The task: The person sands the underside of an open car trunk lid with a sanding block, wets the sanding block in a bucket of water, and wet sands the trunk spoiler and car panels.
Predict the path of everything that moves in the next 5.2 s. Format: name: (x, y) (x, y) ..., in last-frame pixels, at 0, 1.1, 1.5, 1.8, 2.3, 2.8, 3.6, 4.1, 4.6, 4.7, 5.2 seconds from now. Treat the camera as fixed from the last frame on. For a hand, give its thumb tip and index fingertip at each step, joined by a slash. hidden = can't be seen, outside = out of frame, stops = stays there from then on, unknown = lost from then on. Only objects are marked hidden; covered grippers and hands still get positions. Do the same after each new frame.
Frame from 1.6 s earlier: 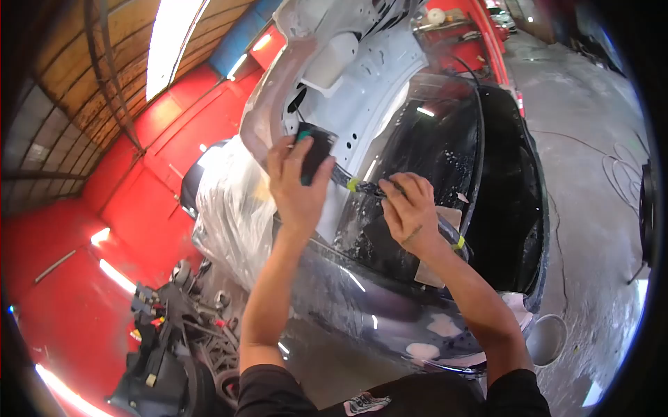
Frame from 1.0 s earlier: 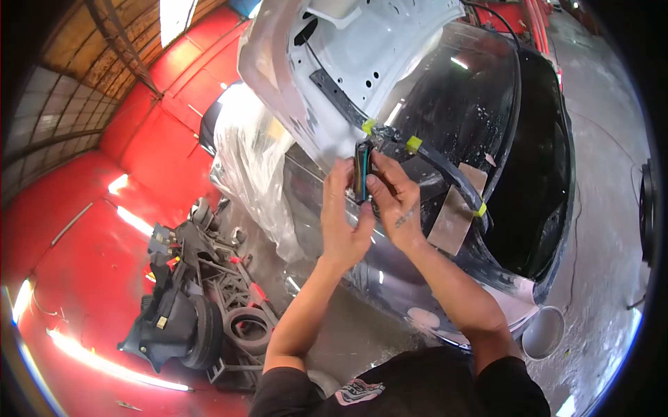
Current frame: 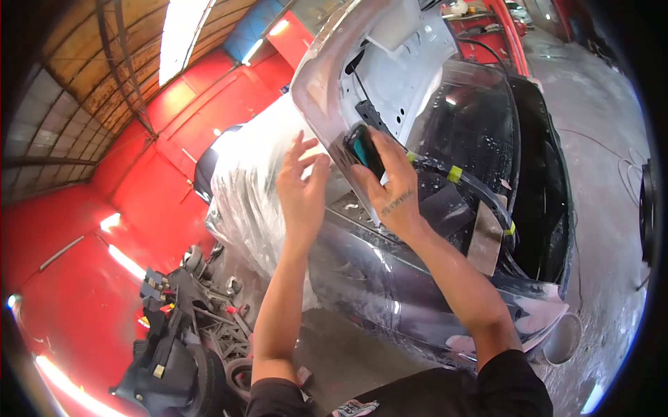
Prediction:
teal sanding block: (363, 151) (369, 77) (322, 100) (314, 133) (312, 142) (312, 137) (293, 111) (326, 154) (295, 113) (315, 141) (296, 114)
black sandpaper piece: (362, 148) (370, 73) (324, 96) (315, 130) (314, 140) (313, 134) (294, 109) (327, 152) (296, 111) (316, 138) (298, 111)
left hand: (322, 155)/(302, 132) (349, 166)/(333, 136) (349, 168)/(332, 135) (353, 179)/(351, 150) (354, 191)/(357, 181) (358, 194)/(347, 169) (361, 205)/(358, 184) (356, 196)/(352, 177) (363, 202)/(367, 193) (360, 193)/(364, 187) (363, 205)/(369, 199)
right hand: (360, 167)/(370, 130) (369, 92)/(357, 65) (337, 115)/(318, 93) (322, 150)/(318, 123) (312, 157)/(314, 128) (314, 153)/(316, 124) (292, 132)/(294, 100) (327, 171)/(328, 142) (301, 138)/(303, 108) (310, 153)/(311, 122) (299, 134)/(299, 103)

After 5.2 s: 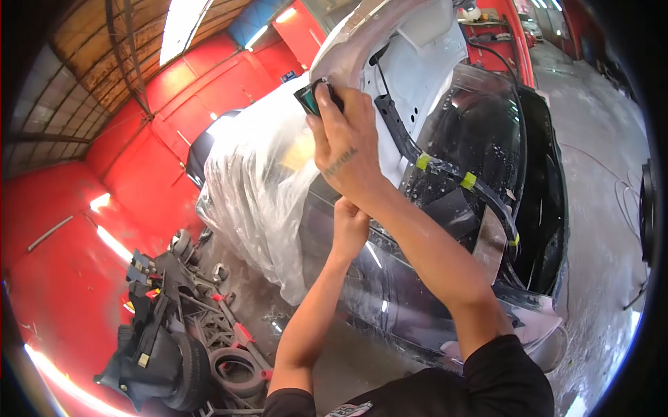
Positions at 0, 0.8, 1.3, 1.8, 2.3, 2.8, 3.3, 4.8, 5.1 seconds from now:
teal sanding block: (314, 100) (405, 29) (382, 44) (439, 1) (388, 40) outside (412, 32) outside outside
black sandpaper piece: (316, 97) (402, 25) (382, 40) outside (389, 34) outside (412, 27) outside outside
left hand: (372, 204)/(378, 198) (355, 159)/(354, 143) (341, 158)/(348, 145) (351, 152)/(355, 148) stops
right hand: (315, 122)/(319, 89) (380, 40)/(412, 27) (362, 46)/(392, 38) (424, 2)/(448, 2) (375, 36)/(402, 30) outside (395, 27)/(423, 22) outside outside

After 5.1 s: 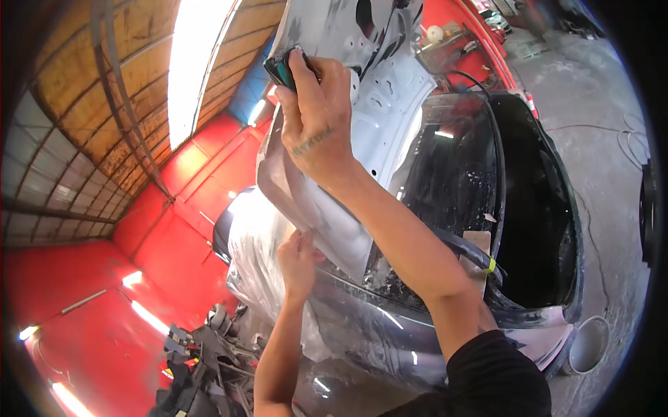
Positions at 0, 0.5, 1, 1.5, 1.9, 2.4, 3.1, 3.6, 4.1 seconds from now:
teal sanding block: (285, 72) (322, 130) (304, 118) (299, 139) (304, 110) (293, 147) (299, 128) (294, 135) (306, 106)
black sandpaper piece: (282, 69) (319, 127) (302, 114) (298, 136) (303, 106) (292, 143) (298, 124) (293, 131) (304, 103)
right hand: (288, 90)/(296, 54) (313, 141)/(329, 116) (285, 135)/(305, 118) (288, 144)/(307, 128) (294, 118)/(315, 96) (283, 149)/(302, 132) (289, 135)/(306, 121) (286, 146)/(304, 128) (294, 115)/(317, 95)

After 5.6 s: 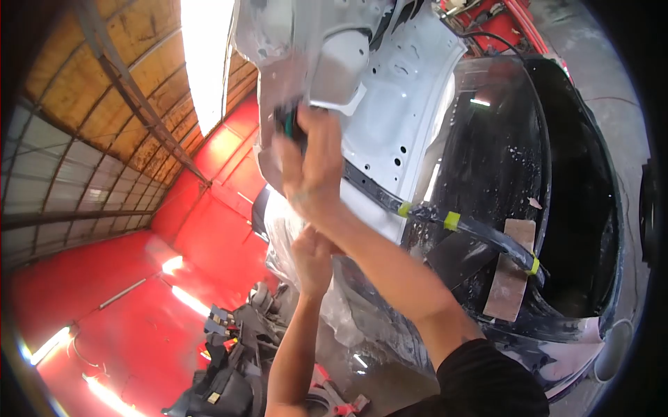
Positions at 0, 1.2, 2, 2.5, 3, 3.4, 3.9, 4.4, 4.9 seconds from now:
teal sanding block: (289, 123) (290, 83) (290, 95) (296, 161) (389, 230) (426, 313) (536, 411) hidden hidden
black sandpaper piece: (287, 119) (293, 73) (292, 90) (292, 159) (383, 232) (421, 312) (524, 412) hidden hidden
left hand: (323, 226)/(329, 221) (325, 227)/(332, 226) (327, 227)/(333, 221) (327, 230)/(331, 218) (334, 258)/(326, 243) (416, 322)/(411, 303) outside/(528, 405) unknown
right hand: (277, 138)/(297, 116) (286, 88)/(308, 61) (276, 110)/(299, 89) (291, 174)/(295, 147) (381, 244)/(385, 217) (418, 334)/(424, 301) outside/(542, 401) unknown

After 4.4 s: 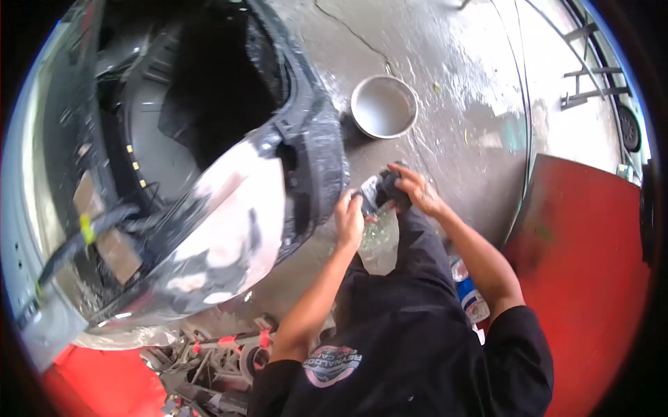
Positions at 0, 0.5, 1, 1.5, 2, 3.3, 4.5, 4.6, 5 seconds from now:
teal sanding block: (395, 186) (400, 117) (384, 106) (371, 97) (371, 97) (371, 97) (371, 97) (371, 97) hidden
black sandpaper piece: (376, 193) (389, 117) (389, 129) (391, 109) (407, 131) (200, 190) (93, 300) (81, 302) (55, 324)
left hand: (358, 196)/(364, 189) (378, 117)/(373, 113) (382, 123)/(383, 124) (383, 110)/(383, 108) (403, 114)/(408, 118) unknown
right hand: (400, 184)/(389, 170) (402, 121)/(401, 105) (393, 124)/(389, 119) (399, 108)/(398, 102) (404, 124)/(397, 111) (209, 205)/(187, 168) (99, 301)/(84, 297) (95, 301)/(78, 301) (67, 317)/(48, 329)

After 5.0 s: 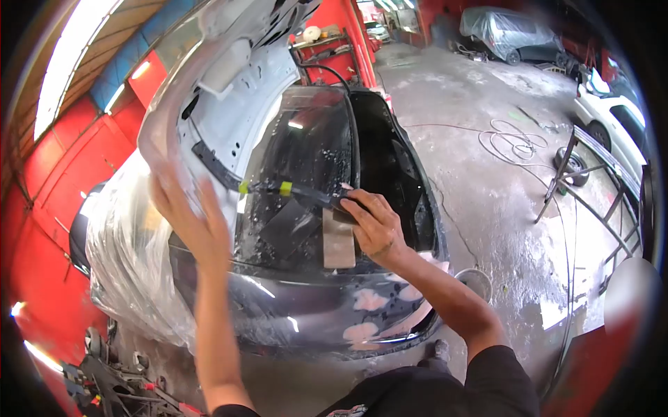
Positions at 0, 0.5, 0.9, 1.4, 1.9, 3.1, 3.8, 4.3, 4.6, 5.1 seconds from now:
black sandpaper piece: (343, 208) (338, 230) (221, 179) (166, 94) (163, 108) (187, 71) (133, 129) (169, 114) (187, 93) (179, 96)
left hand: (204, 178)/(168, 165) (339, 224)/(336, 219) (230, 167)/(216, 171) (170, 89)/(160, 96) (165, 104)/(164, 107) (181, 76)/(183, 88) (136, 117)/(129, 119) (159, 114)/(163, 113) (176, 99)/(182, 92) (174, 98)/(176, 101)
right hand: (358, 219)/(348, 200) (372, 249)/(356, 225) (338, 218)/(323, 193) (335, 222)/(318, 202) (339, 223)/(323, 212) (335, 222)/(325, 212) stops

